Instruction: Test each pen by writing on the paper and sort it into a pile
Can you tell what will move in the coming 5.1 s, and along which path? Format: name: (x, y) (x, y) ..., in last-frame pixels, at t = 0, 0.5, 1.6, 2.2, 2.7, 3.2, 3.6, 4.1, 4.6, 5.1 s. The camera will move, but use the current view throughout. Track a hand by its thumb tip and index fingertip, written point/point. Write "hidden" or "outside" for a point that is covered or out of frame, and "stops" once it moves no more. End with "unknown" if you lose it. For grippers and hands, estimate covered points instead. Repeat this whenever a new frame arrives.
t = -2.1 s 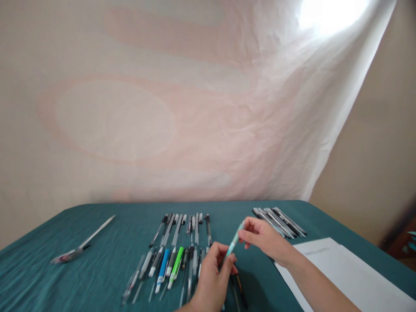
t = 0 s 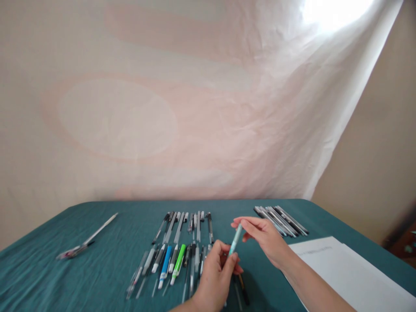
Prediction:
mint green pen: (234, 244) (234, 242) (243, 244) (242, 245) (303, 225) (323, 242) (321, 244) stops
left hand: (236, 254)/(234, 258) (237, 252)/(234, 257) (251, 277)/(254, 271) (250, 282)/(250, 254) (258, 298)/(262, 280) (257, 294)/(262, 281) stops
right hand: (242, 221)/(234, 223) (238, 226)/(230, 226) (241, 224)/(236, 230) (241, 236)/(230, 229) (286, 226)/(285, 230) (300, 239)/(300, 242) (300, 242)/(303, 250) stops

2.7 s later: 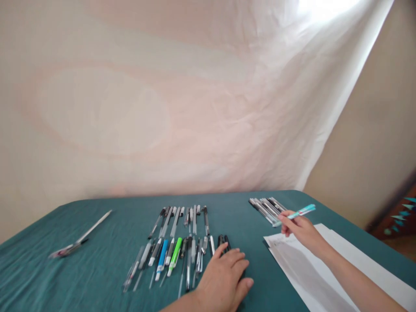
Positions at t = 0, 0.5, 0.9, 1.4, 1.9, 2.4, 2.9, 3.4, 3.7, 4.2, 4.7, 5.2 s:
mint green pen: (295, 215) (315, 229) (312, 231) (311, 231) (309, 232) (311, 232) (311, 231) (293, 247) (260, 261) (248, 255) (245, 235) (237, 232)
right hand: (279, 216)/(279, 220) (292, 228)/(292, 231) (292, 231)/(295, 237) (292, 232)/(294, 237) (291, 232)/(294, 238) (293, 233)/(295, 238) (295, 233)/(297, 238) (279, 238)/(276, 235) (246, 243)/(249, 245) (237, 238)/(235, 236) (247, 232)/(245, 213) (238, 243)/(242, 250)

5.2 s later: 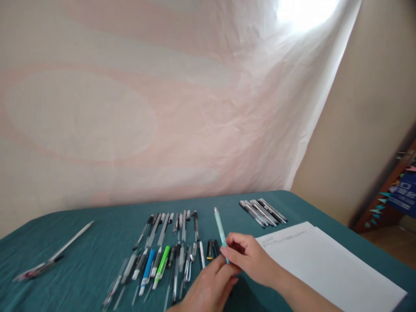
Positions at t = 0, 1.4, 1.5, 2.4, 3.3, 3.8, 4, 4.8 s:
mint green pen: (222, 237) (277, 210) stops
black pen barrel: (216, 248) (216, 248) (216, 248) (228, 280) (234, 259) (233, 256) (233, 256) (235, 251)
thin pen refill: hidden hidden hidden (223, 291) hidden hidden hidden (223, 239)
left hand: (231, 280)/(244, 274) (233, 279)/(239, 281) (229, 269)/(234, 271) (218, 265)/(216, 263) (223, 274)/(219, 272) (224, 277)/(219, 267) (227, 279)/(223, 269) (220, 251)/(223, 256)
right hand: (224, 249)/(229, 256) (282, 208)/(283, 211) (278, 208)/(277, 207) (225, 263)/(226, 255) (233, 257)/(231, 250) (233, 254)/(230, 249) (234, 254)/(229, 246) (232, 246)/(229, 239)

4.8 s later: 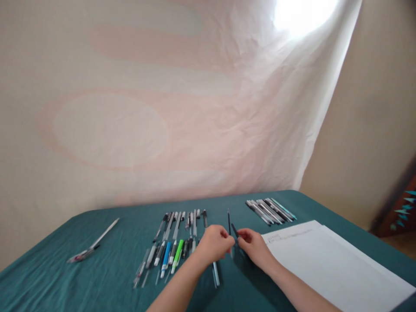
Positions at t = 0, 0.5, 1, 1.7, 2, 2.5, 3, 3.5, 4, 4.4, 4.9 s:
black pen barrel: (239, 240) (233, 246) (233, 246) (238, 247) (238, 246) (238, 247) (239, 246) (239, 247) (239, 245) stops
thin pen refill: (230, 232) (213, 215) (214, 217) (226, 223) hidden hidden hidden hidden hidden hidden hidden
gold pen tip: hidden (219, 251) (219, 251) (219, 251) (219, 251) (219, 240) (219, 228) (219, 218) (219, 221) (221, 224) (224, 229)
left hand: (228, 242)/(230, 247) (215, 220)/(216, 224) (216, 220)/(217, 224) (229, 229)/(230, 233) (219, 247)/(223, 250) (219, 254)/(222, 254) (226, 254)/(228, 254) (220, 220)/(221, 221) (220, 219)/(219, 222) (222, 223)/(221, 226) (227, 228)/(226, 229)
right hand: (239, 239)/(236, 234) (234, 249)/(229, 248) (233, 249)/(230, 248) (234, 240)/(232, 241) stops

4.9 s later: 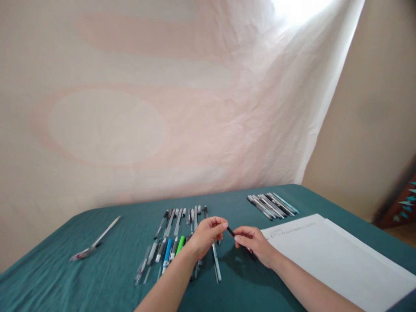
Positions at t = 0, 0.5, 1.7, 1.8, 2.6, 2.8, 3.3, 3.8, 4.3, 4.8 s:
black pen barrel: (239, 239) (239, 237) (239, 236) (239, 236) (239, 237) (236, 230) (253, 215) (298, 215) (301, 219) (301, 219)
gold pen tip: (225, 225) hidden hidden hidden hidden (217, 219) (230, 211) (278, 221) (283, 224) (285, 225)
left hand: (228, 224)/(227, 225) (227, 225)/(227, 223) (226, 225)/(226, 222) (226, 224)/(226, 222) (226, 224)/(226, 222) (220, 219)/(220, 217) (245, 234)/(245, 236) (295, 274)/(282, 247) (297, 274)/(283, 247) unknown
right hand: (235, 237)/(232, 238) (238, 231)/(236, 239) (235, 234)/(237, 236) (235, 236)/(239, 238) (236, 231)/(234, 239) (236, 236)/(233, 226) (249, 214)/(241, 210) (282, 215)/(282, 217) (286, 220)/(288, 227) (287, 221)/(290, 227)

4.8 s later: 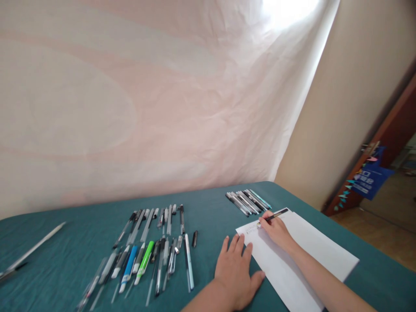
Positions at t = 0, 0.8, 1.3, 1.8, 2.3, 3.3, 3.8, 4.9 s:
black pen barrel: (274, 216) (275, 217) (279, 216) (268, 222) (233, 230) (231, 248) (231, 243) (225, 235)
gold pen tip: (259, 222) (259, 222) (261, 221) (241, 220) (218, 220) (210, 223) hidden hidden
black pen cap: (195, 238) (195, 238) (195, 238) hidden hidden (207, 217) (214, 222) (209, 216)
right hand: (262, 218)/(264, 224) (262, 219)/(264, 225) (265, 216)/(266, 223) (251, 220)/(249, 217) (227, 223)/(222, 223) (223, 243)/(218, 235) (224, 239)/(218, 231) (226, 242)/(218, 236)

